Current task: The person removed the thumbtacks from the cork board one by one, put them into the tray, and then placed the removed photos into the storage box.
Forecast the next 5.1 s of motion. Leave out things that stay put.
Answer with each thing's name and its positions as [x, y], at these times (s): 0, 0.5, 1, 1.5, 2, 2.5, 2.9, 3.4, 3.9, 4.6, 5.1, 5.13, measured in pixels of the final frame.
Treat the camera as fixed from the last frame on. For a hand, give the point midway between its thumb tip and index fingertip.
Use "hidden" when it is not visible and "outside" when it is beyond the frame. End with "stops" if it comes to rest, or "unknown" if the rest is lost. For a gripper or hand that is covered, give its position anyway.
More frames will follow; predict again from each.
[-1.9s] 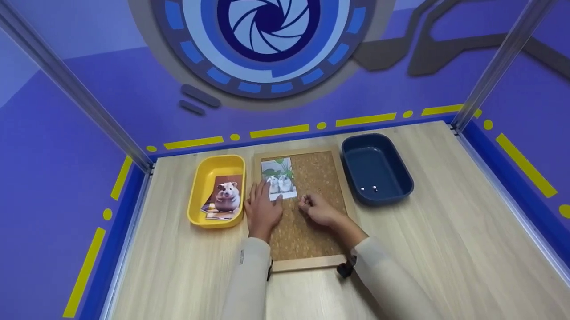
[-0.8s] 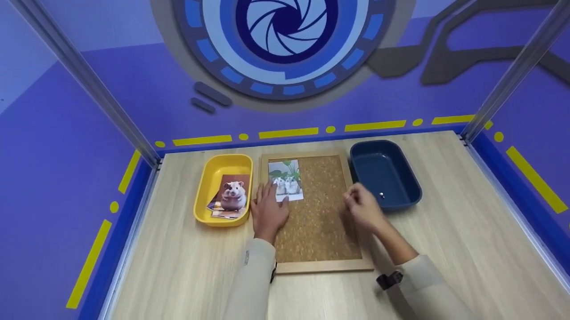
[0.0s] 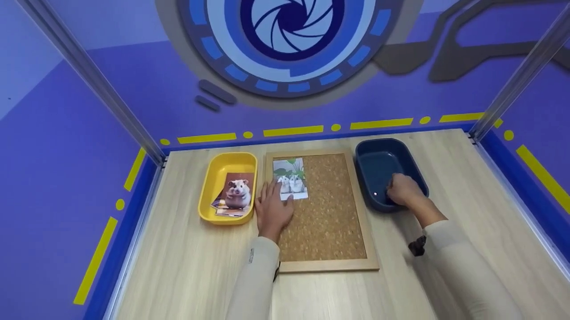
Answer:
left hand: [291, 191] [290, 191] [291, 191] [291, 191] [290, 191] [289, 191] [288, 192] [289, 193] [292, 205] [210, 202] [213, 192] [213, 193]
right hand: [394, 192] [398, 194] [388, 178] [343, 193] [317, 200] [306, 188] stops

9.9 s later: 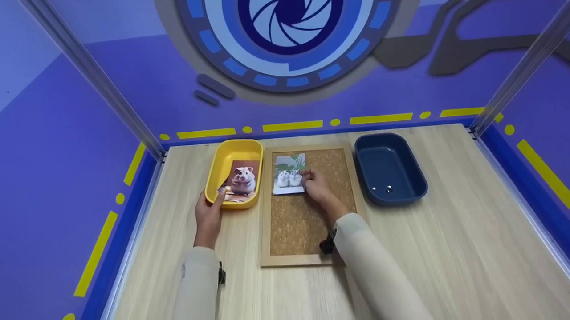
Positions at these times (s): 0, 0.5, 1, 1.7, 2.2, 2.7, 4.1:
photo of two white hamsters with green leaves: [289, 174] [289, 174] [289, 175] [289, 174] [290, 170] [275, 158] [251, 175]
right hand: [304, 181] [304, 182] [304, 181] [304, 182] [305, 178] [289, 167] [278, 186]

